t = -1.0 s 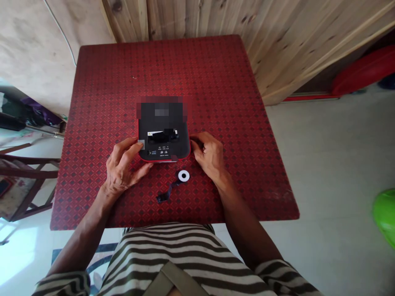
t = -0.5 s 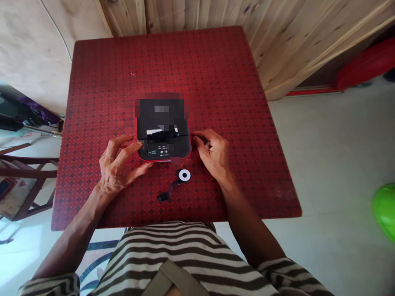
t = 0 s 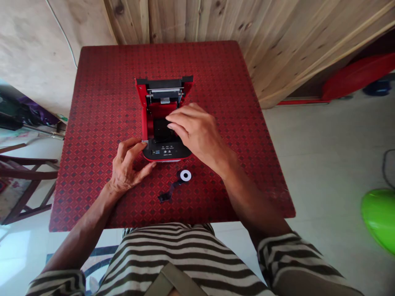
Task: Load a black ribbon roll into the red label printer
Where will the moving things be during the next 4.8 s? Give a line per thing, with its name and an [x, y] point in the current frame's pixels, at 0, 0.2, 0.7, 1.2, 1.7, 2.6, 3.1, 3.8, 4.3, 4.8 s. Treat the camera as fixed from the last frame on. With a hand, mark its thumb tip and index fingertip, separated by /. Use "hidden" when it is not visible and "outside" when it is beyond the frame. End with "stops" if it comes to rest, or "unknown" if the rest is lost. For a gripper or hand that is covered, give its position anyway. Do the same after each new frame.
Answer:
black ribbon roll with wide tail: [162, 129] [159, 128] [159, 127] [160, 127] [166, 128] [214, 127] stops
black ribbon roll with crumpled tail: [185, 176] [185, 176] [185, 176] [185, 176] [185, 176] [185, 176] [196, 174] [162, 130] [161, 129] [164, 132]
right hand: [168, 124]/[163, 127] [163, 125]/[155, 123] [164, 122]/[157, 123] [163, 126]/[153, 118] [167, 131]/[162, 131] [224, 150]/[225, 145] [190, 177]/[183, 166] [166, 128]/[159, 132] [160, 126]/[160, 133] [159, 132]/[154, 134]

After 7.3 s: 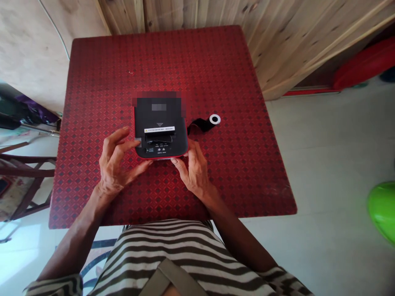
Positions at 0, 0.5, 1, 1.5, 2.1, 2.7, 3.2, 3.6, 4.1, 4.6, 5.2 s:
red label printer with black lid: [160, 128] [158, 117] [158, 117] [158, 117] [158, 117] [158, 117] [158, 117] [158, 117] [158, 117] [158, 117] [160, 123]
black ribbon roll with wide tail: [212, 122] [212, 122] [212, 122] [212, 122] [212, 122] [220, 125] [156, 124] [155, 123] [157, 126] stops
black ribbon roll with crumpled tail: [160, 129] [160, 129] [156, 123] [169, 130] [181, 181] stops
left hand: [151, 161]/[140, 141] [152, 161]/[140, 141] [151, 161]/[139, 138] [150, 161]/[139, 137] [152, 161]/[138, 136] [152, 162]/[139, 136] [151, 163]/[140, 138] [151, 163]/[141, 138] [151, 163]/[140, 137] [124, 124]/[91, 67] [155, 151]/[154, 122]
right hand: [173, 158]/[178, 138] [187, 154]/[185, 136] [152, 119]/[154, 126] [170, 137]/[164, 128] [187, 187]/[187, 167] [214, 133]/[220, 122] [161, 126]/[151, 121] [161, 121]/[156, 123] [161, 123]/[155, 128] [154, 138]/[151, 143] [163, 150]/[155, 151]

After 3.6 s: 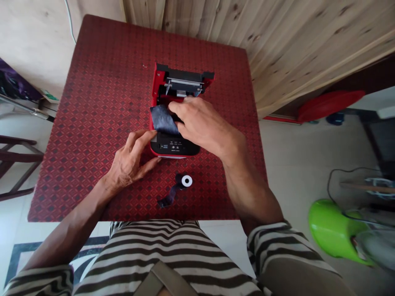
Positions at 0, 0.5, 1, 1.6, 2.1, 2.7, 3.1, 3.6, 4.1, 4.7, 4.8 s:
red label printer with black lid: [178, 113] [178, 113] [178, 113] [179, 120] [175, 121] [175, 123] [174, 126] [174, 125] [175, 124] [178, 113] [178, 113]
left hand: [159, 159]/[155, 131] [159, 159]/[155, 131] [155, 112]/[136, 44] [174, 147]/[175, 117] [174, 162]/[172, 126] [169, 162]/[172, 125] [159, 156]/[158, 134] stops
right hand: [175, 119]/[168, 119] [172, 121]/[165, 125] [172, 134]/[167, 138] [180, 147]/[170, 147] [178, 146]/[168, 147] [192, 148]/[198, 127] [203, 148]/[192, 135] [203, 152]/[189, 133] [204, 153]/[188, 134] [205, 139]/[201, 125] [185, 127]/[175, 120]

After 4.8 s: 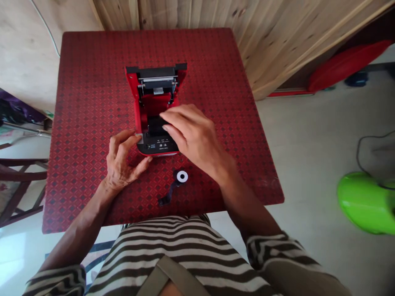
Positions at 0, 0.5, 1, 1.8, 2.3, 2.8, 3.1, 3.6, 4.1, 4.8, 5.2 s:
red label printer with black lid: [158, 113] [158, 113] [158, 113] [158, 113] [158, 113] [158, 113] [158, 113] [158, 113] [158, 113] [161, 120] [161, 121]
black ribbon roll with wide tail: [158, 125] [157, 119] [155, 121] [207, 121] stops
black ribbon roll with crumpled tail: [181, 177] [181, 177] [181, 177] [181, 177] [181, 177] [194, 160] [157, 122] [159, 126] [155, 129] stops
left hand: [153, 158]/[142, 135] [152, 159]/[144, 136] [152, 159]/[144, 136] [156, 162]/[143, 135] [156, 162]/[146, 135] [155, 162]/[145, 137] [152, 160]/[144, 137] [152, 160]/[144, 136] [140, 157]/[138, 126] [154, 123]/[155, 98] [161, 160]/[157, 127]
right hand: [168, 126]/[157, 121] [155, 108]/[148, 115] [148, 124]/[152, 124] [202, 123]/[210, 116] [192, 180]/[192, 163] [188, 169]/[183, 155] [159, 125]/[154, 123] [158, 122]/[162, 128] [156, 144]/[152, 136] [171, 141]/[159, 142] [173, 140]/[161, 141]

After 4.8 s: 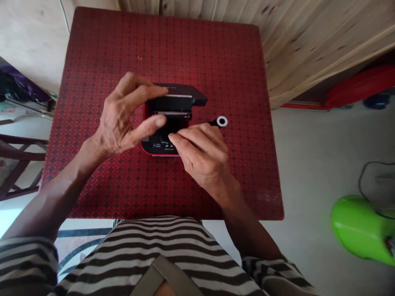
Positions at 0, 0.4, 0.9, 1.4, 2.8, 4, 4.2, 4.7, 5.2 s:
red label printer with black lid: [170, 118] [169, 118] [169, 118] [169, 120] [170, 120] [168, 109] stops
black ribbon roll with crumpled tail: [169, 128] [169, 128] [169, 128] [169, 128] [169, 128] [169, 128] [169, 128] [160, 119] [193, 176]
left hand: [163, 121]/[167, 92] [164, 160]/[165, 124] [165, 163]/[166, 124] [156, 157]/[151, 134] [156, 157]/[149, 135] [154, 158]/[147, 135] [155, 158]/[147, 134] [154, 157]/[148, 134] [156, 157]/[149, 132]
right hand: [178, 142]/[164, 140] [180, 140]/[167, 140] [177, 143]/[170, 131] [189, 159]/[191, 130] [181, 157]/[189, 134] [174, 122]/[168, 119] [156, 119]/[162, 121] [150, 111]/[159, 114] [187, 182]/[187, 174]

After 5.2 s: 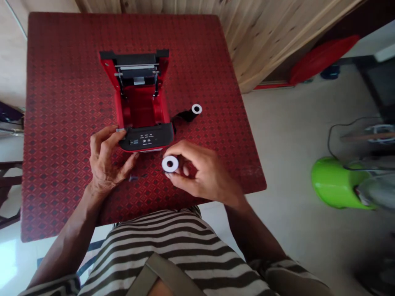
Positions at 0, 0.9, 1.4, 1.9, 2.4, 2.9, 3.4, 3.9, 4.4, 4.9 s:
red label printer with black lid: [140, 107] [140, 107] [140, 107] [140, 107] [140, 107] [140, 107] [143, 114] [143, 116] stops
black ribbon roll with wide tail: [194, 112] [194, 112] [250, 110] [139, 120] [140, 120] [142, 125] [142, 125] hidden hidden hidden
left hand: [140, 155]/[126, 130] [138, 154]/[124, 130] [138, 155]/[126, 132] [137, 155]/[126, 133] [138, 156]/[126, 132] [110, 131]/[85, 93] [128, 106]/[128, 79] [145, 157]/[138, 121] [147, 156]/[139, 124] [135, 155]/[125, 132]
right hand: [171, 172]/[168, 164] [191, 120]/[194, 106] [261, 137]/[241, 96] [142, 117]/[143, 126] [143, 116]/[144, 124] [147, 133]/[133, 127] [151, 138]/[147, 146] [156, 139]/[147, 144] [156, 141]/[146, 135] [177, 123]/[170, 118]

